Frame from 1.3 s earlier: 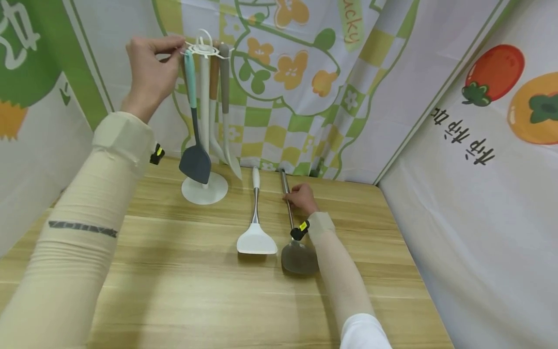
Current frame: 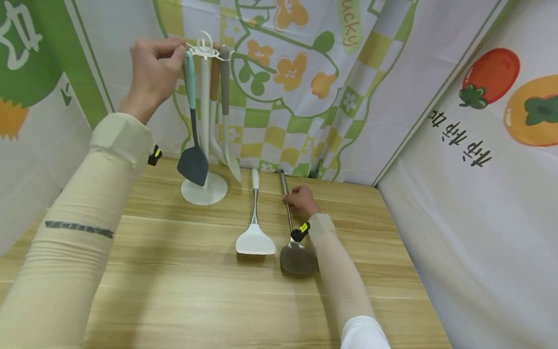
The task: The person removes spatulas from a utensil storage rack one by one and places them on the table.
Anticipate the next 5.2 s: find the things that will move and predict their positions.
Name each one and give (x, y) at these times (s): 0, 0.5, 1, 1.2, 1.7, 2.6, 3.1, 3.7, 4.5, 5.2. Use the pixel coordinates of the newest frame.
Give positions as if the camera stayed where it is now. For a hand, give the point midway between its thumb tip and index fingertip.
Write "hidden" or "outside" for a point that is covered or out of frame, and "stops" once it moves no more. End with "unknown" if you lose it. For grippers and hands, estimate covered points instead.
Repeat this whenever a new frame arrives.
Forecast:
right hand: (281, 193) (281, 188) (279, 181) (276, 175) (266, 160) (241, 125) (231, 112) (220, 104) (216, 97) (229, 93)

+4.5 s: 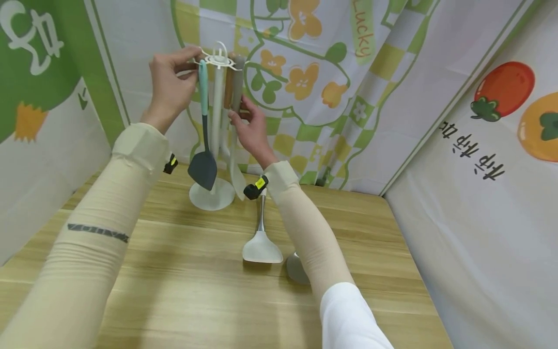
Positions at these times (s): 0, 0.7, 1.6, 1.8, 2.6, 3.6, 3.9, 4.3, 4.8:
beige spatula with gray handle: (235, 127) (246, 127) (269, 136) (274, 138) (298, 146) (320, 161) (325, 168) (330, 176) (334, 187)
right hand: (228, 104) (242, 100) (267, 108) (272, 110) (296, 118) (316, 131) (320, 136) (325, 144) (329, 155)

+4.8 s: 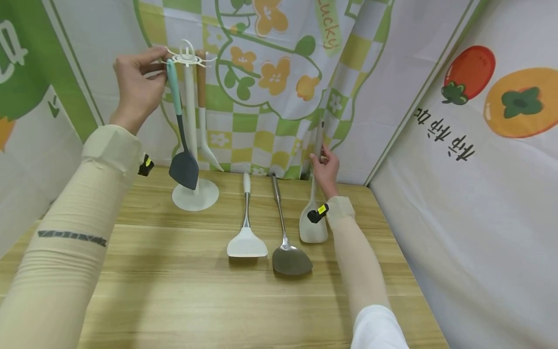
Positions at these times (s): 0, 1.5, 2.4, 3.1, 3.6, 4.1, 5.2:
beige spatula with gray handle: (316, 180) (317, 204) (313, 208) (314, 212) stops
right hand: (309, 149) (307, 171) (302, 182) (304, 192) (301, 195) (300, 197) (297, 188)

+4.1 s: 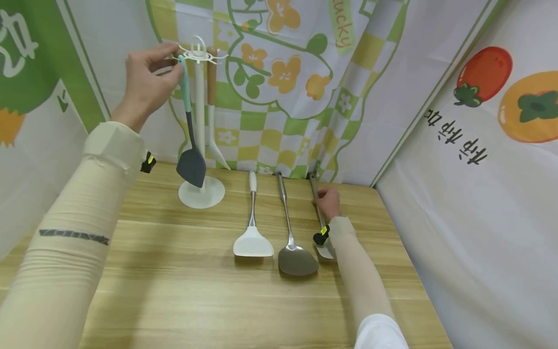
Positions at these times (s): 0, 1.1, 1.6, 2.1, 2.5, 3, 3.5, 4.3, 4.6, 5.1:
right hand: (306, 196) (303, 187) (285, 175) (259, 154) (240, 137) (225, 122) (217, 114) (211, 109) (207, 107) (208, 106)

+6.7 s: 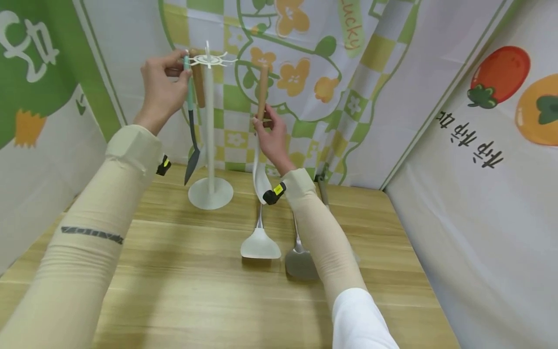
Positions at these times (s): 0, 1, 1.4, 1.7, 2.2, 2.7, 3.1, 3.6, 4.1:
white spoon with wooden handle: (259, 132) (288, 144) (300, 151) (308, 157) (321, 161) (331, 167) (340, 171) (348, 177) (359, 185)
right hand: (250, 114) (279, 124) (290, 131) (298, 135) (309, 140) (321, 146) (328, 150) (336, 156) (346, 163)

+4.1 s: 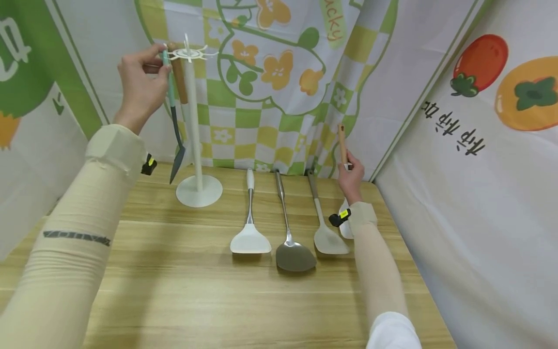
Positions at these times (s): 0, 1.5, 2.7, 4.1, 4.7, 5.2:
white spoon with wooden handle: (347, 178) (360, 201) (356, 214) (355, 217) (356, 241) hidden
left hand: (166, 59) (166, 58) (166, 61) (165, 59) (161, 77) (170, 95)
right hand: (334, 156) (347, 180) (345, 201) (348, 198) (309, 123) (261, 80)

